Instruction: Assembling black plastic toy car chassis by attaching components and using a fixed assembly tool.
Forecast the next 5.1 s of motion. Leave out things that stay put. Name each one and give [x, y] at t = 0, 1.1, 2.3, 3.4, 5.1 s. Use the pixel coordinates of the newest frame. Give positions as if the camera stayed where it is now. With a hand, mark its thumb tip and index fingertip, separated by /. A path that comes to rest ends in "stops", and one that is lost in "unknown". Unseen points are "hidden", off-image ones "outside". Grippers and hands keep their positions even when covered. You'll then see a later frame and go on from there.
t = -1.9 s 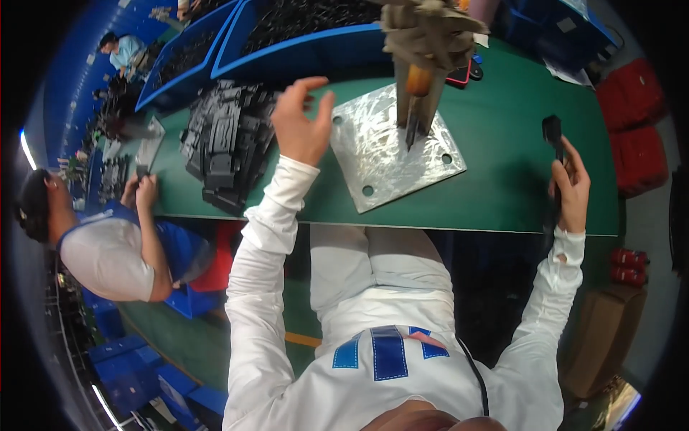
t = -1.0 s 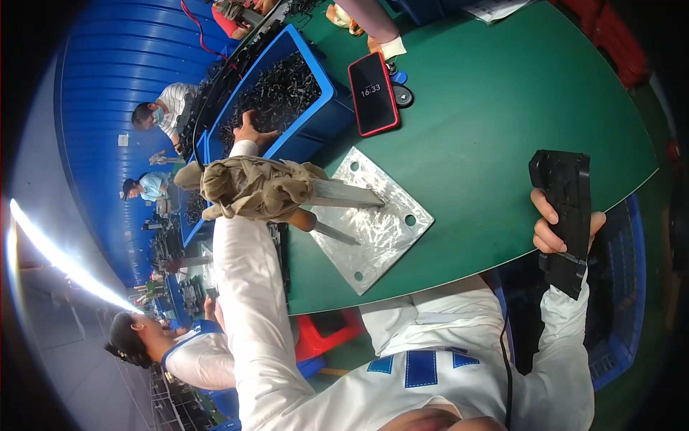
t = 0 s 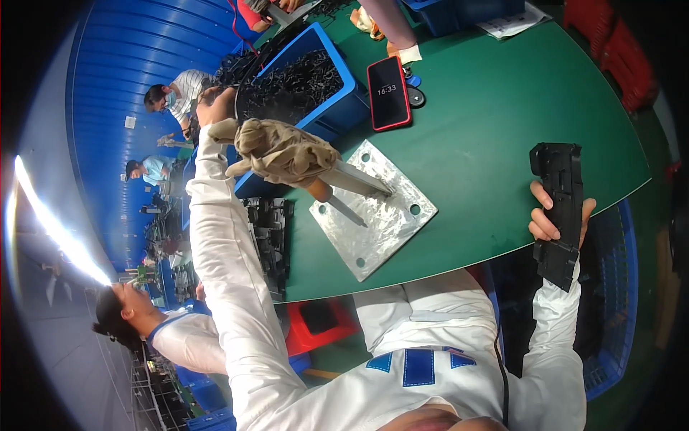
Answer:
black plastic toy car chassis: [560, 212] [568, 201] [532, 284] [488, 312] [417, 337]
handful of small black plastic parts: [210, 99] [269, 207] [282, 257] stops
left hand: [229, 90]/[220, 90] [302, 169]/[280, 161] [314, 196]/[302, 191] [300, 190]/[291, 181] [348, 324]/[346, 315]
right hand: [591, 200]/[541, 168] [598, 185]/[548, 150] [548, 261]/[524, 234] [496, 285]/[482, 248] [414, 323]/[408, 301]

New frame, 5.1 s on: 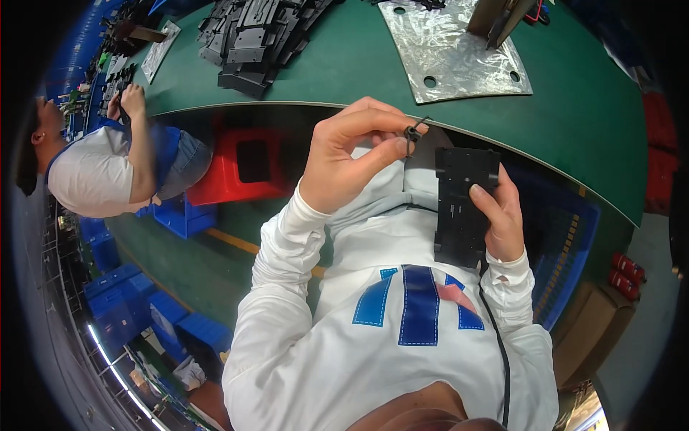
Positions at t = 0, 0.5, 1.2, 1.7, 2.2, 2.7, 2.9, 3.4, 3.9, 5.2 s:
black plastic toy car chassis: [463, 207] [461, 209] [463, 205] [454, 204] [451, 210] [456, 219] [456, 218] [459, 222] stops
small black plastic clip part: [413, 134] [362, 65] [343, 61] [462, 163] [459, 165] [475, 180] hidden hidden hidden hidden
left hand: [402, 144]/[414, 128] [368, 83]/[357, 79] [337, 65]/[340, 55] [432, 170]/[450, 159] [429, 177]/[446, 164] [441, 198]/[460, 181] [451, 210]/[451, 153] [444, 209]/[450, 181] [455, 230]/[459, 180] [428, 227]/[430, 169]
right hand: [475, 186]/[470, 158] [470, 188]/[467, 160] [470, 186]/[475, 149] [457, 186]/[469, 133] [451, 195]/[461, 144] [477, 179]/[470, 166] [486, 184]/[481, 169] [489, 204]/[482, 182] [495, 207]/[491, 186] [472, 210]/[482, 189]

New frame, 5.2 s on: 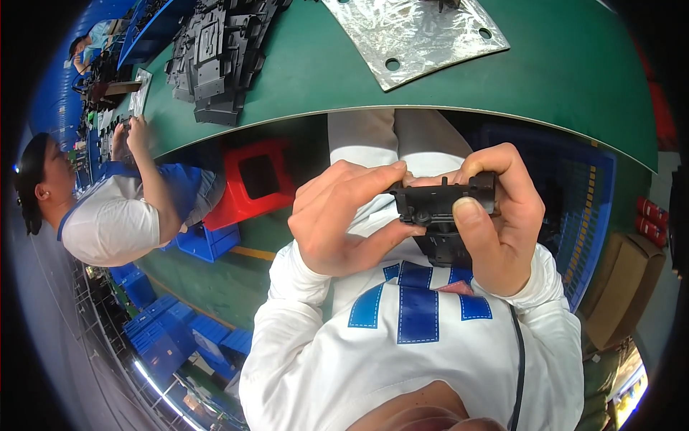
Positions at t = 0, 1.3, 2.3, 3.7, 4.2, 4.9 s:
black plastic toy car chassis: [445, 218] [438, 215] [433, 209] [440, 215] [444, 212] [449, 217]
left hand: [416, 224]/[397, 167] [406, 226]/[404, 181] [403, 235]/[399, 178] [411, 231]/[410, 180] [419, 230]/[416, 181] [422, 230]/[422, 186]
right hand: [452, 203]/[461, 177] [443, 230]/[444, 151] [439, 226]/[444, 146] [451, 225]/[457, 155] [444, 226]/[454, 163] [441, 229]/[461, 168]

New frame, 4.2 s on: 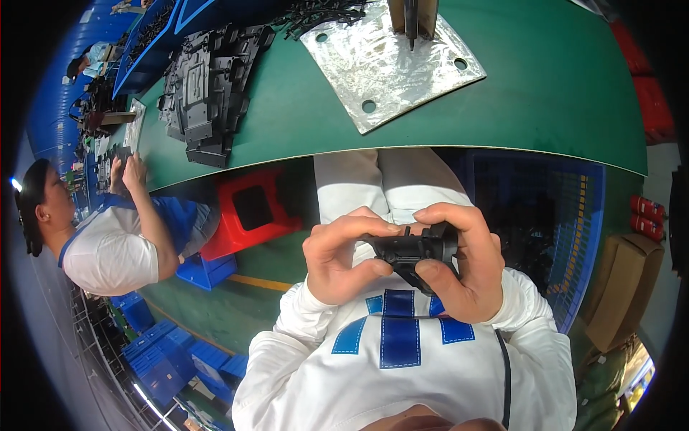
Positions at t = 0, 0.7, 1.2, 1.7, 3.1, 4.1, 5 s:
black plastic toy car chassis: [415, 255] [421, 258] [410, 253] [416, 253] [415, 247] [429, 250] [458, 234]
left hand: [393, 271]/[388, 226] [397, 269]/[395, 229] [380, 258]/[380, 218] [399, 274]/[390, 230] [399, 262]/[391, 209] [413, 267]/[406, 233] [432, 257]/[425, 234]
right hand: [415, 269]/[421, 211] [414, 270]/[428, 214] [394, 276]/[413, 206] [416, 263]/[422, 222] [418, 238]/[425, 204] [433, 254]/[435, 204] [431, 253]/[465, 245]

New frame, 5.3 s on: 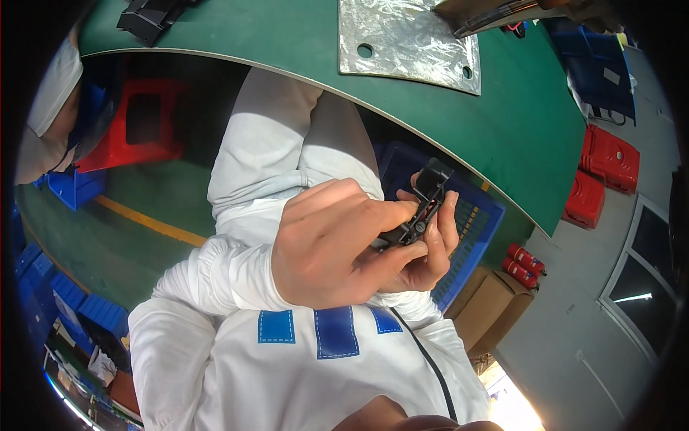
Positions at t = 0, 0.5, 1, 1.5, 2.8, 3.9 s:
black plastic toy car chassis: [416, 215] [420, 222] [420, 216] [416, 210] [435, 143] [431, 142]
left hand: [397, 234]/[401, 207] [379, 193]/[385, 142] [392, 169]/[407, 152] [396, 152]/[406, 139] [420, 64]/[415, 68] [417, 59]/[397, 49]
right hand: [352, 234]/[426, 221] [474, 227]/[406, 175] [492, 206]/[407, 158] [475, 181]/[403, 146] [466, 116]/[423, 79] [459, 104]/[423, 70]

